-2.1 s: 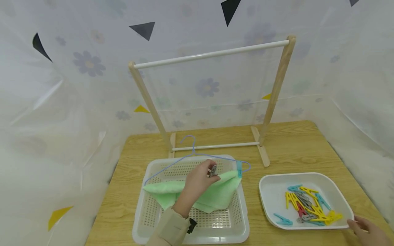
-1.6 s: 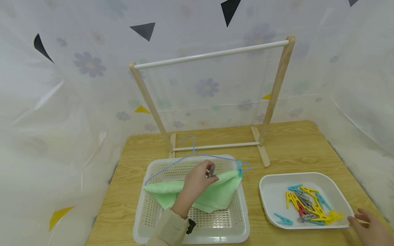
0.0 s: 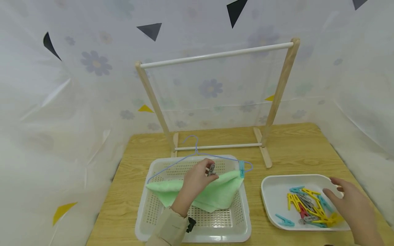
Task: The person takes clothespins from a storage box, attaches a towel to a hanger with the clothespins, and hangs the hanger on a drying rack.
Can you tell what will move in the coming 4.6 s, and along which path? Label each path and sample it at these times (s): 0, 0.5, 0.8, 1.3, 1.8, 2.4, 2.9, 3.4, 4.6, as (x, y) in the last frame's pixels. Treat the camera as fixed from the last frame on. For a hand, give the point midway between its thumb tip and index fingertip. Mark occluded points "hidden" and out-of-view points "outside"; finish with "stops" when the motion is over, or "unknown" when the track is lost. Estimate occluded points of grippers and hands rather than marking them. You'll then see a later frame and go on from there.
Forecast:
gray clothespin: (211, 169) (211, 169) (211, 169) (209, 169) (208, 169) (206, 169) (203, 169) (202, 170) (196, 171)
left hand: (218, 171) (218, 171) (218, 170) (217, 170) (216, 171) (213, 170) (211, 170) (209, 170) (203, 172)
right hand: (328, 183) (319, 180) (312, 179) (303, 177) (297, 174) (282, 170) (276, 170) (274, 170) (264, 169)

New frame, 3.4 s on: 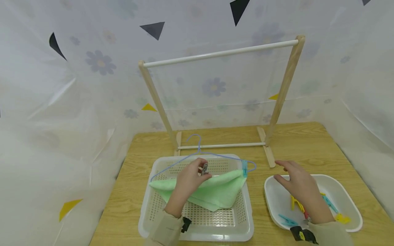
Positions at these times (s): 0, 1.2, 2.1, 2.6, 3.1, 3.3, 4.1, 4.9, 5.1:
gray clothespin: (204, 169) (199, 170) (195, 171) (195, 170) (195, 171) (195, 171) (193, 171) stops
left hand: (212, 169) (206, 171) (202, 172) (202, 172) (202, 172) (201, 172) (200, 172) (197, 172) (196, 172)
right hand: (277, 170) (267, 169) (258, 168) (253, 166) (248, 164) (246, 162) (240, 159) (232, 155) (230, 155)

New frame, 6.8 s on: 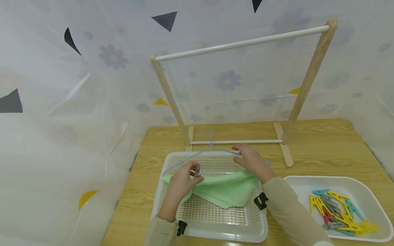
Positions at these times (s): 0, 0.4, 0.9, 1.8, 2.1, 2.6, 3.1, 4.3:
blue wire hanger: (212, 149) (212, 149) (211, 149) (213, 150) (213, 150) (212, 149) (211, 146) (203, 146)

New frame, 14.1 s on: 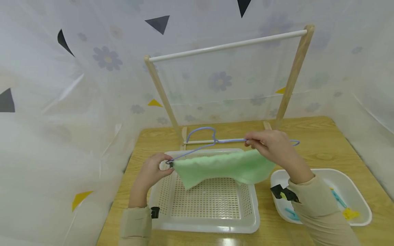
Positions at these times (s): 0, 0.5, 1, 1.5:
blue wire hanger: (216, 141) (216, 141) (220, 139) (226, 140)

